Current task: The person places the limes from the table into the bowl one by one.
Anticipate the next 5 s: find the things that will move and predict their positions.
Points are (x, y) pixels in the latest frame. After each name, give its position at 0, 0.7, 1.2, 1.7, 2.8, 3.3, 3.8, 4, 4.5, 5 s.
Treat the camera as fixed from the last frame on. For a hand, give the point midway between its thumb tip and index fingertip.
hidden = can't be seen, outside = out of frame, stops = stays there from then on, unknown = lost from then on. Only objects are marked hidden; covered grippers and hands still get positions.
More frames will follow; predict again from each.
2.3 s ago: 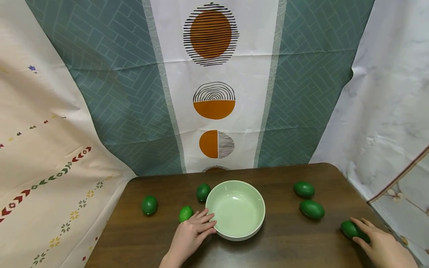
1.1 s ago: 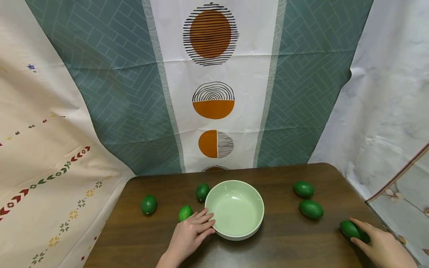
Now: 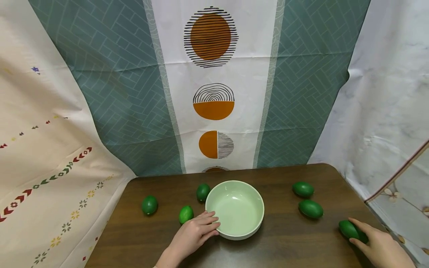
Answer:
dark green lime: (351, 231) (350, 231) (345, 229) (337, 225) (327, 219) (313, 212) (300, 206) (295, 204) (284, 203) (269, 203)
right hand: (349, 234) (347, 232) (341, 228) (333, 223) (324, 219) (310, 212) (296, 206) (291, 204) (280, 203) (266, 203)

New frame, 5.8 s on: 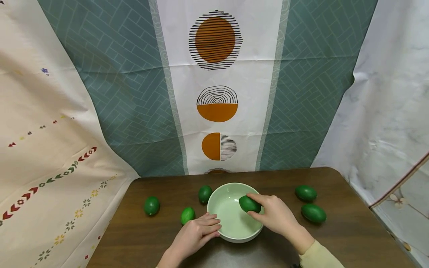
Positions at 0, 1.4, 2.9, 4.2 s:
dark green lime: (250, 205) (240, 204) stops
right hand: (245, 205) (236, 206) (236, 202) (266, 196)

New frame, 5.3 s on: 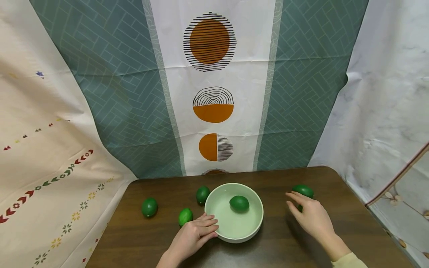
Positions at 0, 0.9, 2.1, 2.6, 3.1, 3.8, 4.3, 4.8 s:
right hand: (285, 198) (302, 204) (304, 210) (305, 210) stops

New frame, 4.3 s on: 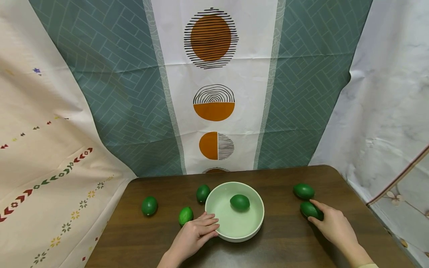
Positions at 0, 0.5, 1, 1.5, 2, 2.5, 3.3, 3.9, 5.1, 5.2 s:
dark green lime: (312, 211) (312, 211) (313, 211) (314, 212) (313, 212) (313, 212) (309, 211) (303, 208) (289, 202) (288, 202)
right hand: (308, 210) (309, 210) (309, 210) (309, 210) (309, 210) (308, 211) (305, 209) (299, 206) (284, 201) (283, 201)

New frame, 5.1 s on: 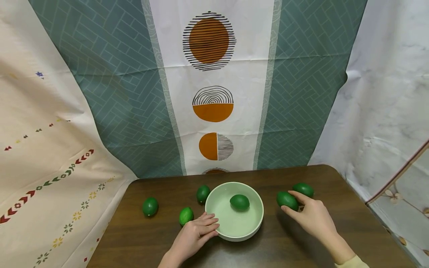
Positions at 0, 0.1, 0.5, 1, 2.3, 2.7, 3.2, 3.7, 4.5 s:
dark green lime: (288, 201) (287, 201) (283, 201) (278, 200) (261, 198) (253, 201) (249, 208) (247, 210) (246, 211)
right hand: (282, 200) (282, 200) (278, 199) (273, 199) (257, 197) (249, 200) (243, 207) (242, 210) (241, 210)

